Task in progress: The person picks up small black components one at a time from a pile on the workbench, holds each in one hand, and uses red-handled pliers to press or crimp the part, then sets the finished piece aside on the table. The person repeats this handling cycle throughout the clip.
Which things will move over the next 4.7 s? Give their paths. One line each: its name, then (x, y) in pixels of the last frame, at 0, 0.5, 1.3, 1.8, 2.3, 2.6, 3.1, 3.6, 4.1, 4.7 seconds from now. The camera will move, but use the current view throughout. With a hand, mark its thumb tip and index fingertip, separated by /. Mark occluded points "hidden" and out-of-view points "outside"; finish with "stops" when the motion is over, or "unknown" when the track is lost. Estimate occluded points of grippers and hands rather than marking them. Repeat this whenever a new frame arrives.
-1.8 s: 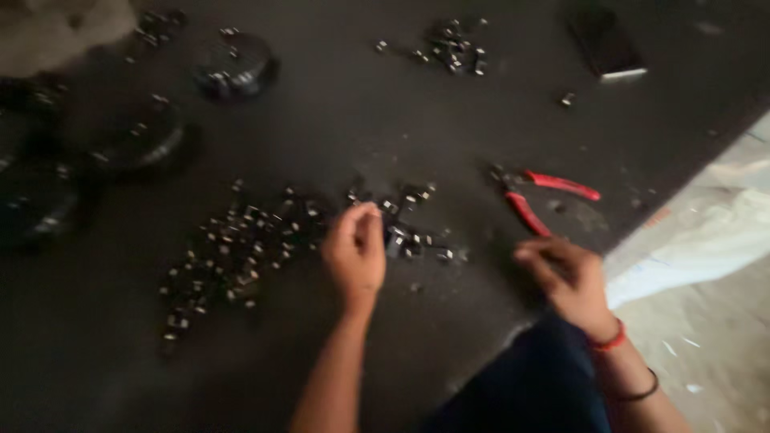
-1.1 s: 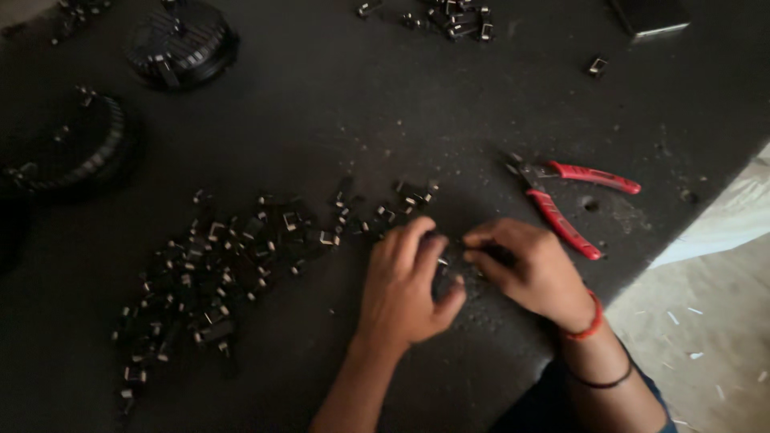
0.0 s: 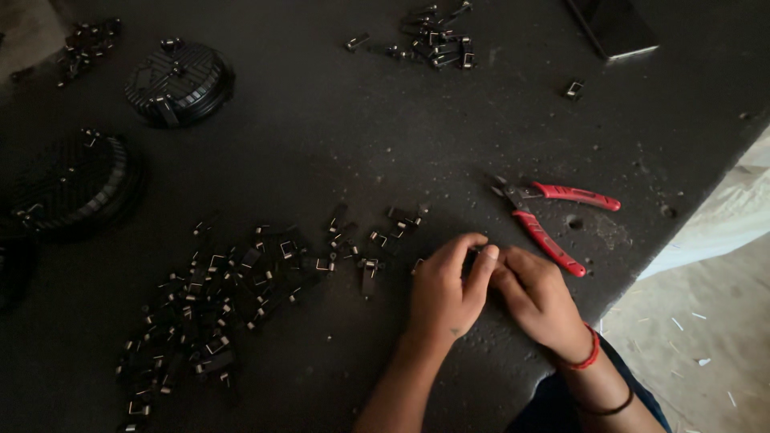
red-handled pliers: (535, 206) (535, 206) (530, 209) (505, 304) (512, 308) (515, 308) (508, 307) (508, 305) (506, 309) (539, 285)
small black component with metal clip: (482, 251) (493, 277) (453, 291) (445, 289) (447, 294) (446, 296) (446, 287) (443, 292) (438, 296) (453, 292)
left hand: (490, 250)/(483, 242) (471, 271)/(476, 254) (472, 277)/(473, 264) (470, 281)/(472, 268) (477, 292)/(478, 284) (478, 293)/(482, 287) (470, 289)/(474, 276) (470, 293)/(473, 283) (469, 295)/(469, 287) (469, 294)/(476, 284)
right hand: (496, 269)/(491, 267) (505, 287)/(491, 292) (526, 228)/(543, 176) (513, 322)/(517, 262) (505, 325)/(518, 265) (523, 322)/(520, 269) (499, 320)/(514, 268) (493, 321)/(515, 261) (503, 324)/(508, 271) (517, 294)/(543, 259)

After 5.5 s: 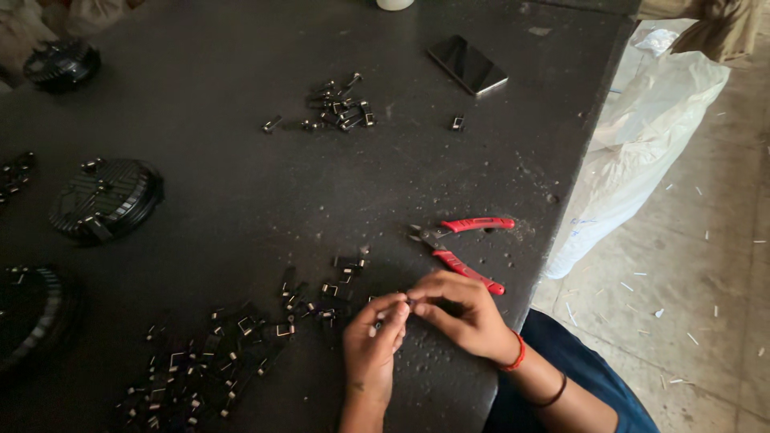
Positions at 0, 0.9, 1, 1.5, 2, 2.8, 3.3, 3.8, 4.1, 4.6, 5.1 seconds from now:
small black component with metal clip: (397, 310) (403, 327) (404, 325) (410, 304) (408, 300) (424, 298) (401, 206) (334, 145) stops
small black component with metal clip: hidden hidden hidden hidden hidden hidden (415, 319) (399, 311) (402, 306) (413, 315) (427, 318)
left hand: (401, 310)/(403, 299) (381, 301)/(396, 284) (383, 299)/(400, 289) (398, 298)/(391, 276) (401, 303)/(397, 284) (417, 304)/(409, 292) (379, 303)/(369, 287) (380, 292)/(372, 279) (395, 292)/(399, 285) (411, 296)/(412, 295) (423, 303)/(422, 305)
right hand: (421, 309)/(413, 296) (405, 357)/(407, 346) (408, 354)/(408, 343) (430, 304)/(420, 294) (433, 300)/(428, 292) (442, 298)/(438, 293) (420, 204)/(414, 204) (409, 317)/(402, 297) (419, 302)/(403, 287) (425, 320)/(419, 309) (438, 324)/(432, 320)

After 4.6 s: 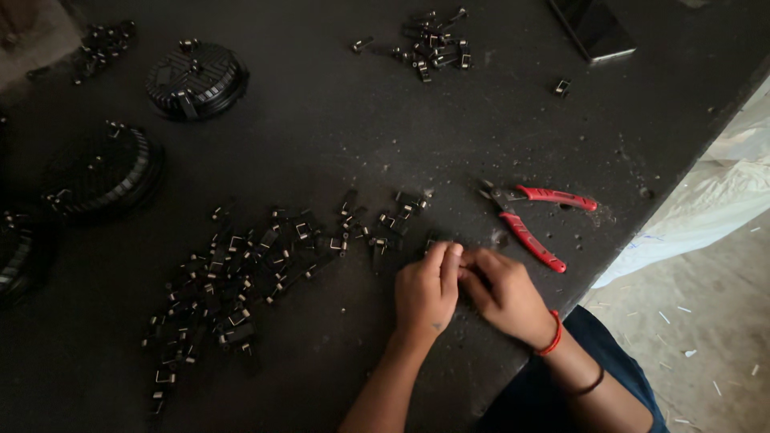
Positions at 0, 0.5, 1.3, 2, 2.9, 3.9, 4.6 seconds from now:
red-handled pliers: (520, 208) (520, 208) (520, 208) (504, 215) (492, 261) (498, 267) (504, 224)
small black component with metal clip: (462, 265) (476, 271) (487, 269) (449, 261) (424, 261) (435, 263) (464, 261)
left hand: (458, 248)/(458, 249) (470, 258)/(467, 260) (492, 271)/(493, 257) (463, 247)/(462, 233) (448, 255)/(450, 248) (460, 259)/(462, 250) (462, 255)/(468, 249)
right hand: (465, 275)/(462, 263) (478, 283)/(472, 278) (497, 275)/(479, 281) (509, 238)/(524, 197) (501, 289)/(485, 238) (507, 284)/(486, 246) (477, 264)/(474, 252)

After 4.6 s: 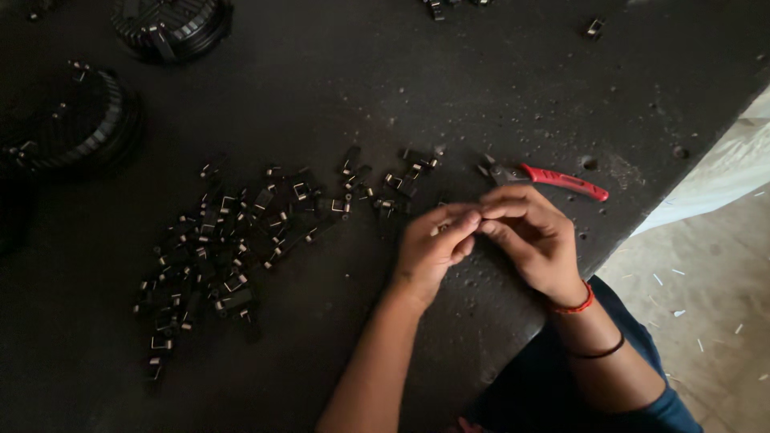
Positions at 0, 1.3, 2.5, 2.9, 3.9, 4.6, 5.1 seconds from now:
red-handled pliers: (522, 184) (522, 184) (522, 184) (522, 184) (522, 184) (522, 184) (526, 206)
small black component with metal clip: (474, 224) (472, 222) outside stops
small black component with metal clip: (419, 159) (419, 159) (422, 160) (478, 208) (485, 238) (500, 233) (457, 225)
left hand: (471, 217)/(476, 211) (468, 220)/(463, 203) (444, 200)/(442, 187) (476, 208)/(472, 186) (477, 219)/(476, 229) (498, 230)/(499, 212) (468, 215)/(470, 198)
right hand: (487, 227)/(485, 214) (500, 222)/(499, 212) (418, 163)/(424, 139) (483, 218)/(479, 195) (488, 245)/(484, 251) (498, 238)/(479, 233) (529, 241)/(525, 187)

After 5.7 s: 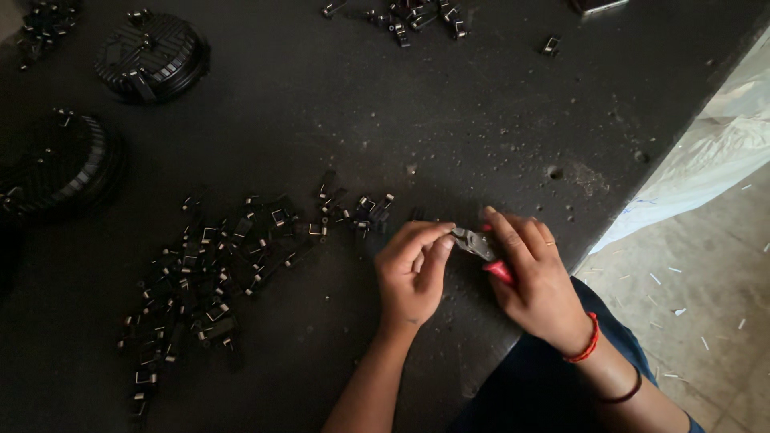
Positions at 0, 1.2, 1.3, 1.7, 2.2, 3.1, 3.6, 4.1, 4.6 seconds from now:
red-handled pliers: (488, 253) (495, 252) (495, 253) (493, 255) (502, 251) (501, 250) (499, 245) (516, 192) (516, 192)
small black component with metal clip: (433, 247) (441, 252) (441, 252) (433, 251) (436, 253) (433, 254) (430, 254) (452, 238) (427, 249)
left hand: (448, 236)/(449, 226) (457, 242)/(456, 234) (458, 242)/(456, 235) (451, 237)/(454, 227) (462, 245)/(464, 236) (458, 245)/(460, 236) (457, 242)/(457, 232) (455, 235)/(463, 227) (423, 222)/(425, 201)
right hand: (496, 273)/(490, 207) (488, 265)/(496, 205) (491, 264)/(496, 209) (495, 266)/(495, 211) (501, 264)/(500, 204) (495, 267)/(492, 205) (499, 258)/(492, 217) (480, 233)/(481, 204) (473, 221)/(469, 210)

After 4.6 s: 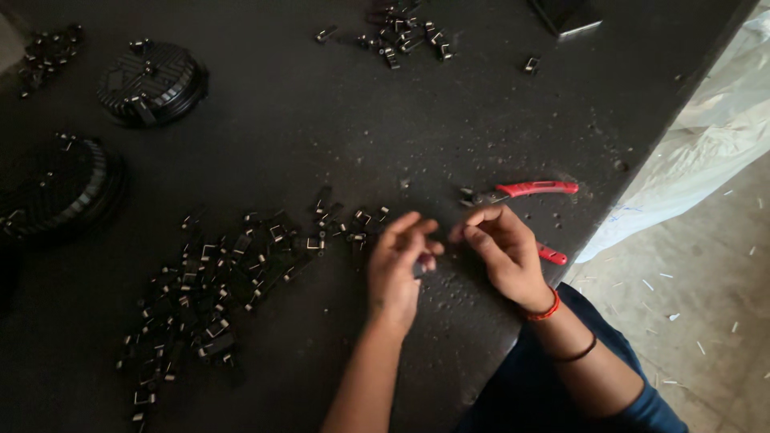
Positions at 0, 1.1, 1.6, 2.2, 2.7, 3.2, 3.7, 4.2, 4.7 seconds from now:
small black component with metal clip: (422, 261) (427, 239) (436, 239) (443, 242) (440, 223) hidden hidden hidden hidden
small black component with metal clip: (379, 216) (379, 216) (379, 216) (379, 216) (379, 216) (382, 215) (428, 223) (498, 150) (530, 79)
left hand: (418, 235)/(418, 214) (424, 236)/(418, 218) (432, 244)/(428, 226) (439, 250)/(435, 232) (433, 237)/(425, 219) (382, 231)/(374, 214) (425, 232)/(422, 214) (413, 234)/(408, 216) (382, 230)/(376, 209)
right hand: (466, 232)/(461, 222) (461, 243)/(456, 231) (464, 245)/(461, 236) (463, 247)/(461, 238) (466, 220)/(452, 211) (390, 214)/(368, 201) (451, 214)/(428, 209) (503, 160)/(506, 139) (418, 245)/(410, 227)

